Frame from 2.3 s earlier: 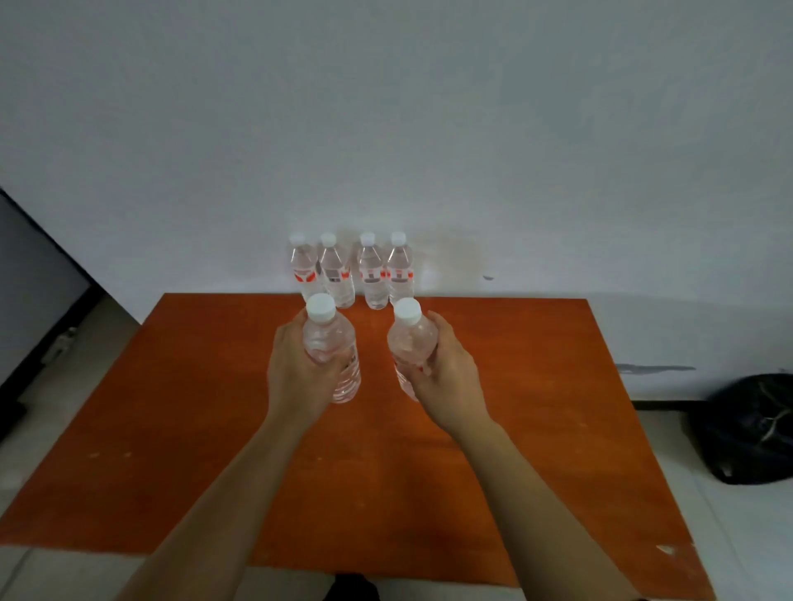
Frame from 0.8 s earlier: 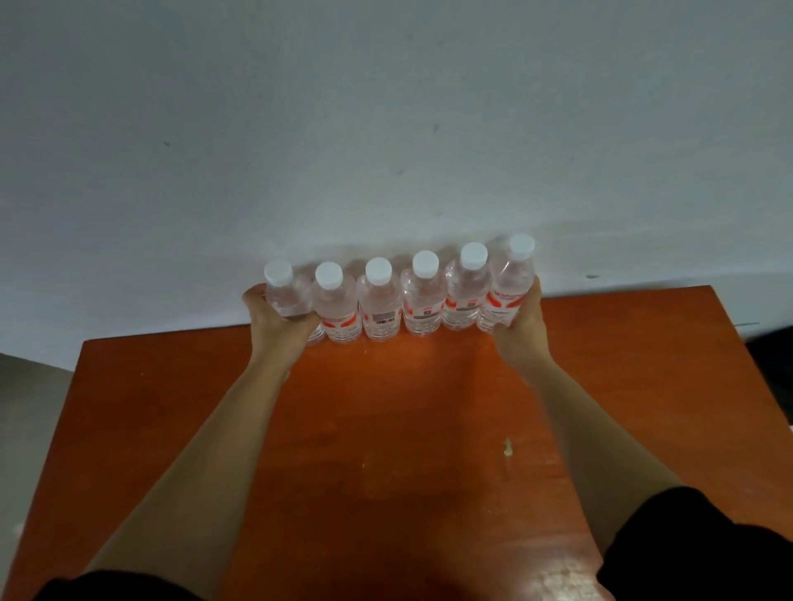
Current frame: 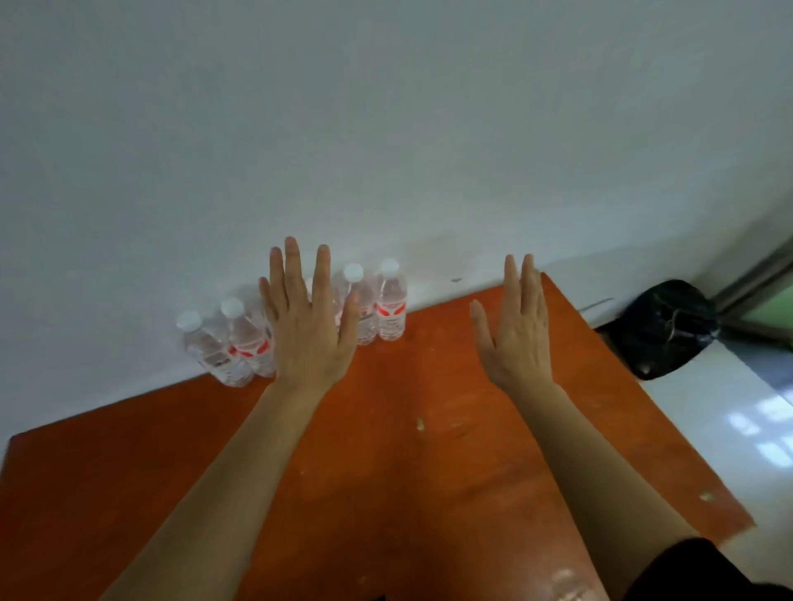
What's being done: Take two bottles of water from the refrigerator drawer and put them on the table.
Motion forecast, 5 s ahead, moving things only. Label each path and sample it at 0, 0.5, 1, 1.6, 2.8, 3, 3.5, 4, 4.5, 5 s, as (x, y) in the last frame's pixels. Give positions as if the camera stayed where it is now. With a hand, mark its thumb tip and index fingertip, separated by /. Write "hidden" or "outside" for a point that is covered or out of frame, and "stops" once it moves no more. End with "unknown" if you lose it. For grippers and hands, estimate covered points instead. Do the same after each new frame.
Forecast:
left hand: (354, 291)/(322, 247) outside unknown

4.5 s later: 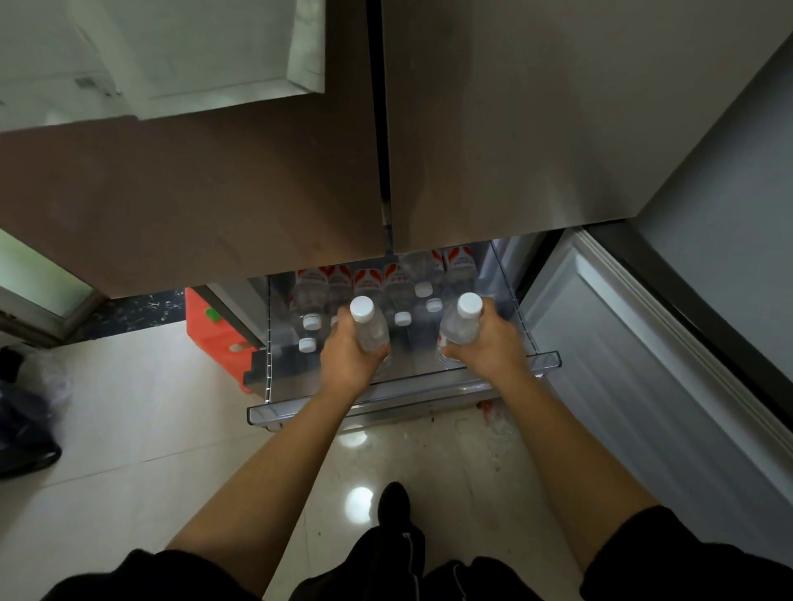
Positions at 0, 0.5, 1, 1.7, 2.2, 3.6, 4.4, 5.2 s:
clear water bottle with white cap: (369, 330) (294, 370) outside hidden hidden hidden hidden hidden
clear water bottle with white cap: (460, 326) (406, 344) outside hidden hidden hidden hidden hidden
left hand: (391, 344)/(358, 312) (337, 372)/(265, 331) outside unknown
right hand: (443, 346)/(475, 304) (380, 365)/(410, 304) outside unknown

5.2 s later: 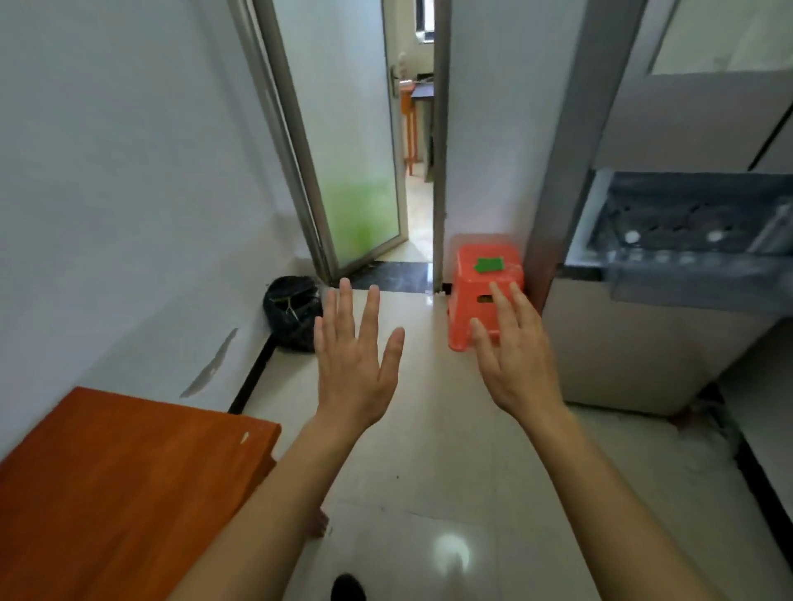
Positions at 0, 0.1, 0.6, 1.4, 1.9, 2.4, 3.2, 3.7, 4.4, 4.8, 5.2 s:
clear water bottle with white cap: hidden hidden (633, 223) (633, 223) (633, 223) (632, 228) (692, 217) (708, 231) (703, 214) (717, 199) (623, 267)
clear water bottle with white cap: hidden hidden (716, 223) (716, 223) (716, 223) (720, 230) (766, 215) (762, 235) (773, 224) (788, 195) (686, 238)
left hand: (395, 329)/(369, 286) (443, 310)/(421, 268) (622, 233)/(610, 197) (730, 235)/(699, 214) (678, 240)/(641, 231) (657, 225)/(630, 231) (694, 201)/(673, 203) (723, 216)/(695, 220) (725, 215)/(692, 200) (740, 201)/(708, 174) (646, 265)/(609, 240)
right hand: (477, 320)/(496, 282) (521, 313)/(541, 278) (667, 257)/(695, 231) (791, 246)/outside (742, 232)/(749, 236) (710, 227)/(712, 232) (780, 201)/(778, 207) (749, 232)/(754, 227) (755, 230)/(771, 217) (765, 206)/(784, 181) (668, 254)/(664, 212)

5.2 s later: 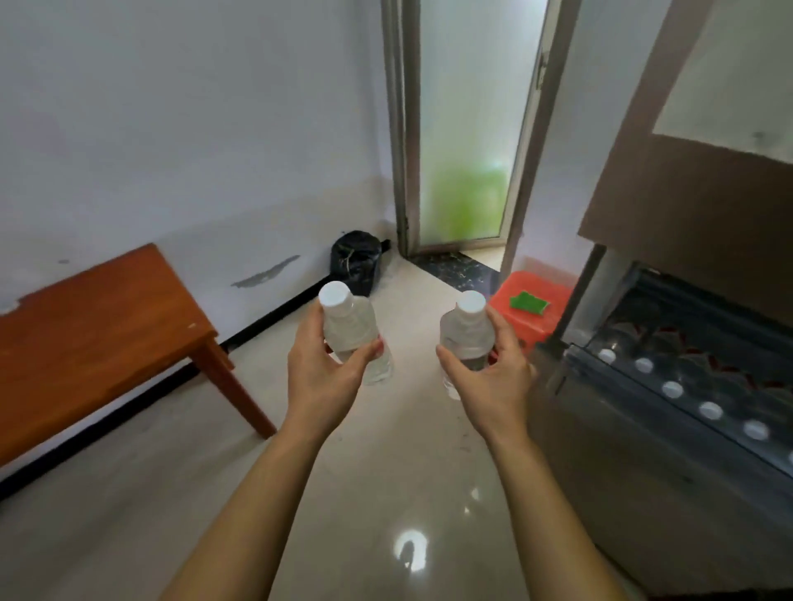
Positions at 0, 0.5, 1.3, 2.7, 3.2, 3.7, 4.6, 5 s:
clear water bottle with white cap: (353, 331) outside outside outside outside outside hidden hidden
clear water bottle with white cap: (466, 342) (24, 341) outside outside outside outside hidden hidden
left hand: (382, 342)/(343, 295) outside outside outside outside outside (13, 313)/(35, 266) (232, 309)/(260, 265)
right hand: (439, 349)/(484, 304) (11, 359)/(58, 302) outside outside outside outside (69, 343)/(114, 322) (269, 358)/(329, 354)

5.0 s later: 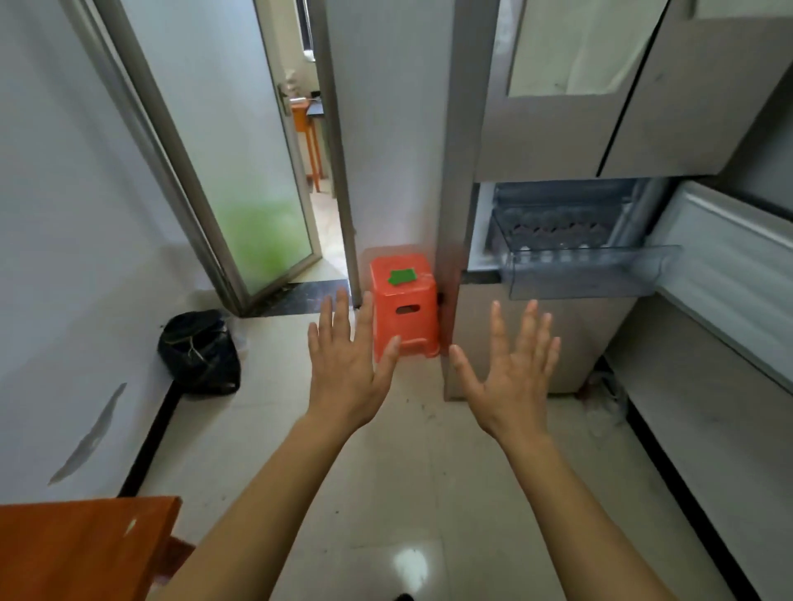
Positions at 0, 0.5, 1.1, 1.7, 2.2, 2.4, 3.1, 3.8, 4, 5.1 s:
clear water bottle with white cap: hidden (507, 243) (507, 243) (506, 245) (511, 242) (518, 236) (543, 228) (540, 230) (548, 209) (467, 490)
clear water bottle with white cap: hidden (545, 247) (545, 247) (557, 254) (558, 258) (566, 249) (578, 244) (577, 244) (584, 228) (491, 373)
left hand: (392, 338)/(362, 295) (555, 250)/(537, 218) (575, 237)/(555, 221) (533, 263)/(512, 262) (535, 259)/(519, 267) (539, 254)/(523, 250) (553, 223)/(535, 226) (552, 236)/(530, 222) (563, 212)/(539, 198) (480, 447)/(421, 492)
right hand: (459, 349)/(502, 305) (603, 267)/(647, 245) (609, 234)/(616, 227) (561, 248)/(561, 245) (567, 259)/(560, 258) (574, 248)/(569, 246) (588, 214)/(589, 213) (578, 236)/(591, 220) (588, 224)/(597, 201) (510, 407)/(486, 336)

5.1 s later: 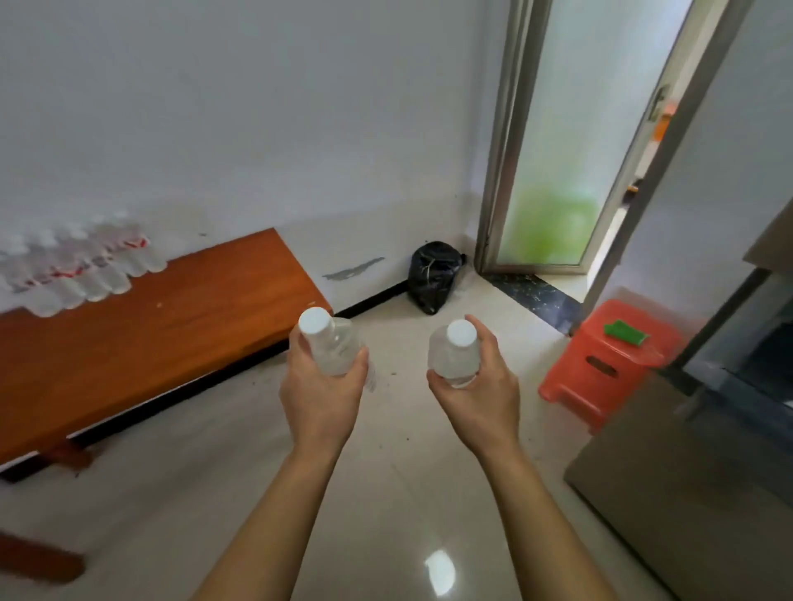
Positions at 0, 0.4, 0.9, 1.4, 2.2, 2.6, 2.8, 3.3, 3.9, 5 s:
clear water bottle with white cap: (335, 347) (104, 370) (90, 260) (101, 276) (109, 248) (110, 237) (104, 236) (98, 232) (87, 219) hidden
clear water bottle with white cap: (455, 353) (204, 335) (151, 241) (145, 256) (137, 244) (126, 233) (121, 230) (122, 230) (108, 215) hidden
left hand: (369, 348)/(315, 318) (143, 360)/(82, 351) (114, 258)/(77, 251) (120, 269)/(106, 281) (125, 255)/(113, 245) (120, 245)/(108, 233) (114, 236)/(101, 231) (110, 236)/(98, 222) (126, 228)/(116, 216) (470, 303)/(493, 262)
right hand: (432, 375)/(466, 319) (205, 360)/(225, 303) (147, 261)/(164, 227) (146, 275)/(155, 257) (142, 265)/(161, 247) (132, 254)/(146, 235) (125, 248)/(142, 232) (128, 251)/(153, 228) (160, 229)/(180, 214) (504, 350)/(580, 350)

